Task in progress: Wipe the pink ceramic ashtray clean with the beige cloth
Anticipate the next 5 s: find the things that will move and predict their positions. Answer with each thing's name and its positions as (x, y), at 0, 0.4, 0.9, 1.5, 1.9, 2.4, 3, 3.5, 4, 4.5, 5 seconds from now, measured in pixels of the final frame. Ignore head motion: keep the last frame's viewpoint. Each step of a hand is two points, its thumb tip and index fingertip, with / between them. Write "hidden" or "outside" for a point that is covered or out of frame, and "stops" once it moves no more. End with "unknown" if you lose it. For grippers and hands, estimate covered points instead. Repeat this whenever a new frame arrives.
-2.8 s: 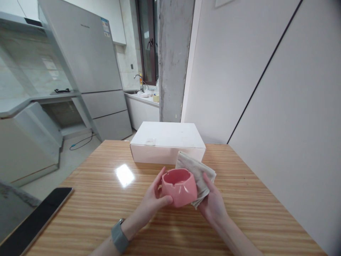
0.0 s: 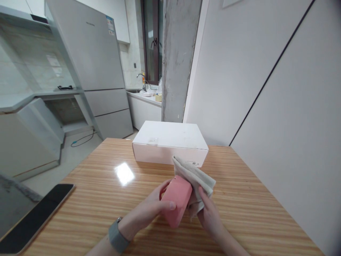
pink ceramic ashtray: (177, 201) (175, 195) (169, 185) (170, 185) (169, 184) (172, 186) (175, 185) (174, 183) (177, 184) stops
left hand: (176, 206)/(180, 181) (170, 187)/(179, 187) (159, 173)/(174, 176) (163, 179)/(170, 172) (159, 174)/(168, 173) (164, 179)/(169, 171) (173, 189)/(163, 170) (170, 183)/(164, 169) (182, 204)/(168, 168) (180, 204)/(173, 174) (176, 195)/(166, 167)
right hand: (198, 186)/(191, 182) (198, 184)/(191, 179) (192, 183)/(183, 181) (192, 182)/(183, 179) (192, 183)/(182, 180) (194, 179)/(183, 178) (194, 179)/(183, 177) (195, 178)/(183, 177) (195, 178)/(185, 177) stops

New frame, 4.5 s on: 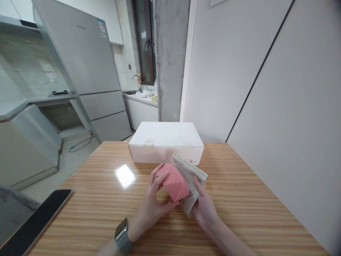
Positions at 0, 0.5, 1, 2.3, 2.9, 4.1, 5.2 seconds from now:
left hand: (177, 201)/(169, 172) (172, 193)/(163, 166) (178, 201)/(163, 167) (172, 197)/(165, 171) (180, 204)/(163, 167) (180, 208)/(165, 170) (173, 198)/(165, 171)

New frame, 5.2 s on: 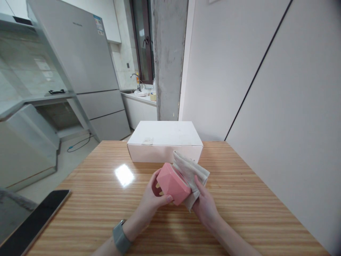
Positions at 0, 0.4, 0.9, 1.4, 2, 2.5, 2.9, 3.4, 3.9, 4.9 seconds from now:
beige cloth: (192, 177) (192, 177) (191, 178) (191, 178) (187, 179) (188, 181) (188, 182) (187, 183) (187, 184) (189, 181)
left hand: (172, 196)/(164, 170) (180, 206)/(163, 168) (173, 200)/(162, 168) (175, 202)/(161, 167) (177, 205)/(164, 168) (177, 201)/(162, 168) (171, 194)/(163, 171) (161, 180)/(166, 173) (157, 174)/(173, 177) (165, 182)/(166, 169)
right hand: (192, 174)/(182, 172) (193, 174)/(183, 172) (191, 175)/(181, 173) (193, 175)/(182, 172) (189, 179)/(180, 173) (190, 180)/(182, 175) (189, 183)/(182, 177) (188, 188)/(182, 185) (192, 188)/(181, 184) (191, 180)/(183, 177)

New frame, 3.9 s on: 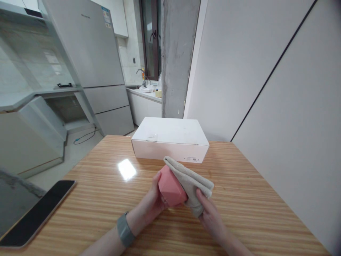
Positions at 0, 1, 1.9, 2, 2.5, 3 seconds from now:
pink ceramic ashtray: (172, 187) (173, 182) (175, 186) (175, 186) (174, 184) (171, 179)
beige cloth: (192, 184) (193, 181) (199, 177) (195, 177) (191, 182) (190, 185)
left hand: (161, 172)/(176, 175) (168, 180)/(169, 167) (166, 183)/(172, 170) (166, 183)/(173, 169) (169, 182)/(171, 169) (172, 184)/(163, 164)
right hand: (197, 189)/(185, 184) (196, 181)/(188, 177) (203, 174)/(198, 168) (198, 175)/(192, 169) (192, 183)/(185, 175) (194, 179)/(183, 177)

